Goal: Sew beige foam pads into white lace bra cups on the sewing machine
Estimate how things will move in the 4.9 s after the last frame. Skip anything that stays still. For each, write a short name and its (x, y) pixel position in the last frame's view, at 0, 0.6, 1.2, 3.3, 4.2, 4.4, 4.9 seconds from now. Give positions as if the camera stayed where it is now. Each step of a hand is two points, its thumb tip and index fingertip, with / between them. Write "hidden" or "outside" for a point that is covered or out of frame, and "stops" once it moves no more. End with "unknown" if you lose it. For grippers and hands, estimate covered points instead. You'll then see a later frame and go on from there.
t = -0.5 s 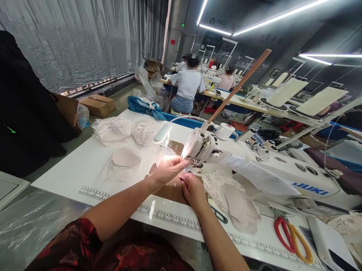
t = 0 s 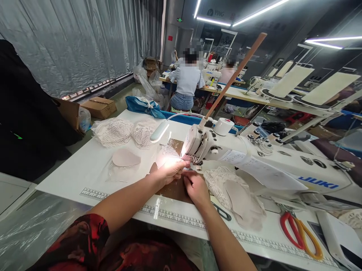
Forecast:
white sewing thread: (186, 169) (183, 178) (172, 179) (181, 165) (182, 175) (182, 176) (189, 178)
left hand: (194, 161)/(188, 165) (181, 185)/(173, 191) (154, 187)/(147, 195) (179, 162)/(178, 166) (178, 184)/(176, 188) (178, 184)/(177, 188) (183, 191)/(183, 196)
right hand: (186, 176)/(181, 175) (191, 173)/(190, 175) (192, 171)/(192, 173) (183, 165)/(183, 168) unknown

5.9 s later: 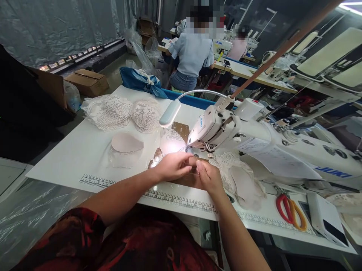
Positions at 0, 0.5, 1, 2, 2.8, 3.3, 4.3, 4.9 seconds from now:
white sewing thread: (195, 161) (196, 162) (190, 154) (190, 150) (189, 150) (189, 149) (182, 143) (180, 174)
left hand: (190, 168)/(195, 159) (193, 168)/(194, 171) (187, 155)/(187, 156) (188, 150)/(186, 154) (188, 149)/(187, 154) (187, 148)/(185, 153) (180, 135)/(174, 139) (169, 198)/(169, 201)
right hand: (198, 161)/(200, 174) (202, 160)/(197, 172) (194, 155)/(191, 158) (193, 152)/(190, 155) (192, 151)/(190, 152) (190, 150)/(190, 150) (181, 163)/(179, 155) (192, 156)/(184, 155)

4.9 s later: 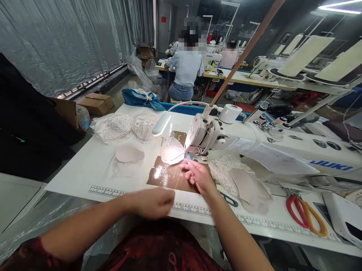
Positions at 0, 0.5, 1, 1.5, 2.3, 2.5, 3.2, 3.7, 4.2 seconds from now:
black thread snips: (227, 199) (227, 199) (227, 199) (213, 186) (190, 193) (189, 190) (202, 173) hidden hidden
white sewing thread: (178, 179) (187, 181) (185, 165) (183, 176) (184, 175) (183, 174) (182, 155) (186, 155) (187, 156)
left hand: (169, 203)/(168, 206) (184, 173)/(189, 173) (184, 168)/(180, 170) (180, 175)/(178, 179) (183, 176)/(181, 179) (183, 176)/(180, 179) (180, 157)/(177, 161) (183, 155)/(181, 159) (185, 155)/(182, 161)
right hand: (189, 162)/(183, 161) (187, 204)/(189, 213) (244, 255)/(247, 257) (219, 194)/(212, 184) (189, 184)/(181, 186) (187, 182)/(180, 181) (198, 170)/(195, 166) (189, 157)/(186, 155) (189, 157)/(186, 156)

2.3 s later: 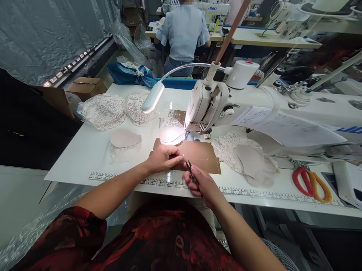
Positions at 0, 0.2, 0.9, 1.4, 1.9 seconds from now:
black thread snips: (191, 173) (190, 171) (203, 152) hidden hidden
white sewing thread: (184, 156) (183, 155) (181, 135) (186, 135) (187, 136)
left hand: (183, 157)/(181, 161) (183, 157)/(181, 160) (179, 137)/(176, 143) (182, 136)/(180, 140) (185, 136)/(182, 142)
right hand: (190, 165)/(182, 167) (187, 163)/(181, 162) (199, 150)/(196, 146) (189, 136)/(186, 135) (189, 137)/(187, 136)

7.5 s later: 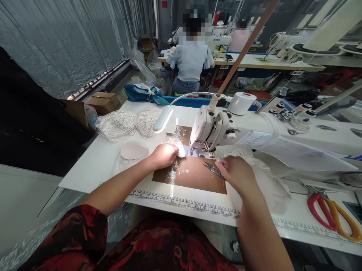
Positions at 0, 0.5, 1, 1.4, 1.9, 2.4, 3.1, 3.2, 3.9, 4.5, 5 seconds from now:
white lace bra cup with beige foam pad: (177, 148) (181, 183) (181, 186) (171, 168) (177, 153) (177, 151) (180, 144) (180, 143) (179, 170) (176, 185) (176, 184)
left hand: (175, 155)/(175, 157) (178, 174)/(181, 163) (186, 173)/(184, 176) (166, 150)/(164, 154) (190, 164)/(188, 168) (192, 161)/(192, 160) (189, 156)/(192, 152) (189, 154)/(191, 151) (178, 174)/(186, 173) (183, 172)/(180, 170) (184, 169)/(176, 163)
right hand: (217, 162)/(219, 170) (188, 176)/(188, 162) (188, 172)/(187, 173) (198, 171)/(196, 167) (200, 164)/(192, 165) (199, 166)/(190, 159) (200, 166)/(190, 157) (201, 165)/(190, 158) (200, 164)/(192, 162) (195, 174)/(187, 174) (194, 173)/(187, 174)

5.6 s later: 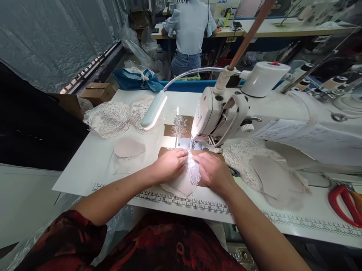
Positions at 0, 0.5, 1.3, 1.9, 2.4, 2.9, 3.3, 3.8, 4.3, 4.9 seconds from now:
white lace bra cup with beige foam pad: (183, 175) (183, 171) (181, 159) (179, 159) (179, 158) (179, 158) (179, 159) (177, 156) (177, 157) (178, 152)
left hand: (186, 165)/(189, 160) (185, 158)/(191, 149) (188, 160)/(184, 162) (186, 168)/(190, 163) (189, 170)/(191, 167) (189, 169)/(193, 166) (190, 169)/(192, 169) (191, 166)/(195, 162) (188, 162)/(193, 157) (182, 158)/(192, 151)
right hand: (202, 165)/(191, 160) (200, 159)/(193, 153) (205, 161)/(196, 158) (205, 173)/(193, 168) (204, 173)/(193, 169) (205, 172)/(194, 169) (204, 172)/(193, 169) (205, 171)/(193, 167) (205, 171)/(193, 166) (201, 164)/(193, 162)

